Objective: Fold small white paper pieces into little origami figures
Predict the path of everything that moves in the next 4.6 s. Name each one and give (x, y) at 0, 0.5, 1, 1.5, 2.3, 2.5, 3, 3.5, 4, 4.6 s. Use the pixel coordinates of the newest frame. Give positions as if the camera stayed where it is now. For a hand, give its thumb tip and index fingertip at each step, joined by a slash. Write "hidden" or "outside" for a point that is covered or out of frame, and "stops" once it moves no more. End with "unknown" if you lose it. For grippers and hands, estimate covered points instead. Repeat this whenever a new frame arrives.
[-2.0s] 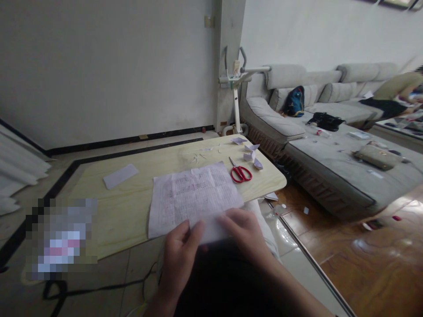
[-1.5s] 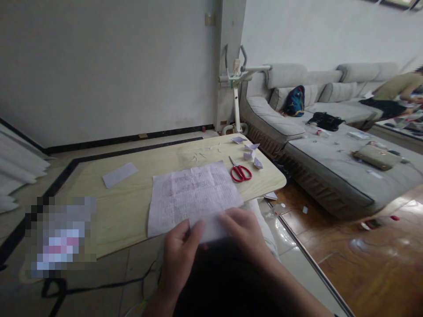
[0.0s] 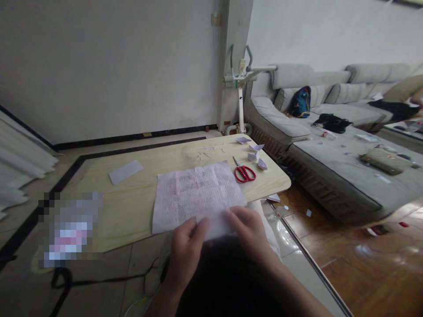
small white paper piece: (215, 225) (218, 220) (221, 219) (218, 224) (218, 225) (219, 224) (213, 218) (214, 236) (218, 227) (221, 233)
left hand: (209, 218)/(207, 236) (215, 220)/(215, 238) (216, 222)/(215, 239) (214, 219)/(212, 234) (214, 218)/(209, 235) (215, 219)/(209, 235) (208, 214)/(210, 226) (210, 221)/(211, 233) (211, 217)/(209, 235) (213, 223)/(207, 242)
right hand: (224, 211)/(225, 226) (230, 206)/(227, 216) (231, 207)/(229, 218) (228, 209)/(228, 222) (228, 208)/(230, 223) (228, 209)/(229, 223) (222, 213)/(226, 226) (218, 223)/(224, 233) (226, 209)/(225, 219) (225, 212)/(227, 225)

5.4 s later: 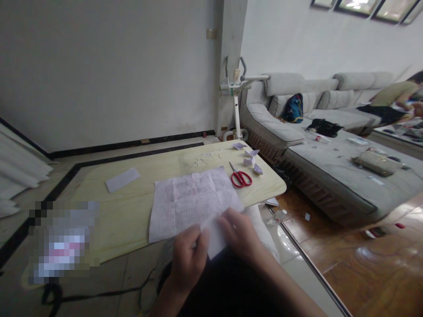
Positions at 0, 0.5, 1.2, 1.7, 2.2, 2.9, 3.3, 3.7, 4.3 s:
small white paper piece: (215, 238) (217, 236) (216, 232) (218, 229) (217, 228) (219, 228) stops
flat white paper slip: (75, 220) (75, 220) (76, 221) (77, 221) (90, 214) (109, 203) (107, 201) (112, 198) (101, 199)

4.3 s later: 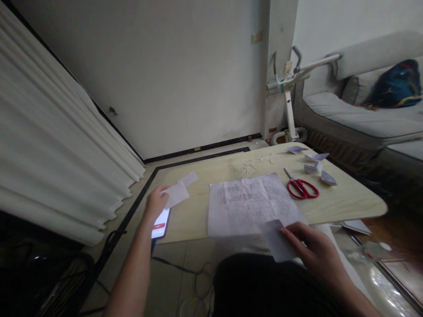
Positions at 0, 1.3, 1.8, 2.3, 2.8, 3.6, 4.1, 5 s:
small white paper piece: (278, 240) (277, 239) (278, 239) (276, 249) (278, 256) (281, 259) (277, 248) (269, 237)
flat white paper slip: (175, 195) hidden (165, 207) stops
right hand: (281, 230)/(281, 241) (281, 229)/(282, 240) (285, 226)/(289, 241) (283, 232)/(289, 247) (284, 233)/(288, 251) (286, 232)/(293, 253) (281, 230)/(288, 248) (278, 227)/(284, 240)

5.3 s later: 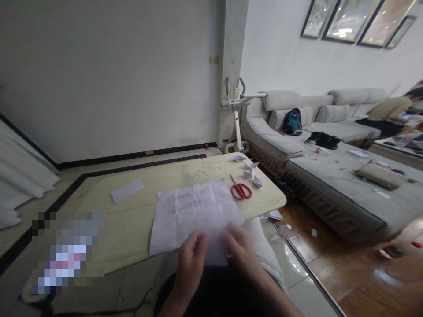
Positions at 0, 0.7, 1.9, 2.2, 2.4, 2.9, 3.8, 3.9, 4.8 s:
small white paper piece: (216, 247) (210, 238) (218, 241) (213, 240) (210, 237) (209, 238) (201, 234) (201, 234) (204, 237)
red-handled scissors: (239, 189) (239, 189) (239, 189) (239, 189) (239, 189) (239, 189) (238, 188) (237, 187) (228, 230)
left hand: (210, 235)/(209, 246) (205, 232)/(204, 239) (208, 245)/(206, 263) (198, 232)/(199, 243) (193, 229)/(204, 247) (209, 236)/(209, 247) (201, 234)/(203, 246) (201, 235)/(203, 246) (207, 237)/(207, 245)
right hand: (223, 232)/(230, 244) (219, 233)/(226, 246) (225, 231)/(226, 247) (220, 234)/(218, 245) (223, 240)/(212, 235) (220, 229)/(224, 245) (239, 192)/(246, 192) (238, 191)/(246, 192) (218, 242)/(227, 246)

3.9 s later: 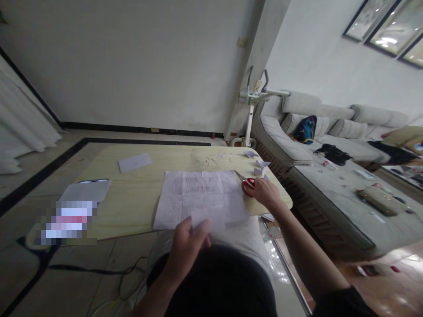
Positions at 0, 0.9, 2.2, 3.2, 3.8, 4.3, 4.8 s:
small white paper piece: (208, 219) (212, 224) (213, 225) (222, 250) (220, 235) (220, 240) (224, 251)
red-handled scissors: (246, 182) (240, 222) (244, 193) (245, 197) stops
left hand: (209, 220)/(208, 232) (216, 224)/(213, 232) (215, 225)/(211, 250) (218, 235)/(218, 248) (215, 223)/(221, 229) (218, 227)/(221, 226) (223, 233)/(224, 252)
right hand: (246, 186)/(253, 189) (227, 231)/(234, 237) (243, 195)/(245, 200) (223, 232)/(226, 241) (224, 237)/(218, 228) (222, 241)/(221, 245) (230, 237)/(230, 242)

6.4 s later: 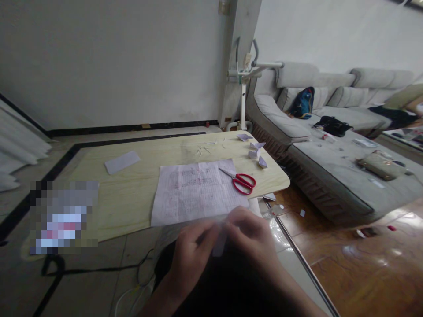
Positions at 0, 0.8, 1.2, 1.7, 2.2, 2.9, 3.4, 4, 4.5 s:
small white paper piece: (220, 239) (220, 239) (224, 231) (222, 235) (224, 225) (212, 220) (220, 223) (224, 223) (220, 222)
left hand: (220, 225)/(226, 232) (218, 226)/(224, 232) (226, 233)/(229, 240) (219, 228)/(221, 243) (220, 226)/(224, 230) (213, 218)/(214, 227) (221, 223)/(223, 232) (227, 227)/(229, 238) (215, 223)/(214, 229)
right hand: (224, 224)/(227, 232) (225, 224)/(228, 233) (227, 225)/(230, 233) (228, 226)/(231, 232) (227, 221)/(230, 225) (218, 223)/(222, 231) (222, 221)/(225, 224) (224, 214)/(227, 225) (220, 230)/(223, 235)

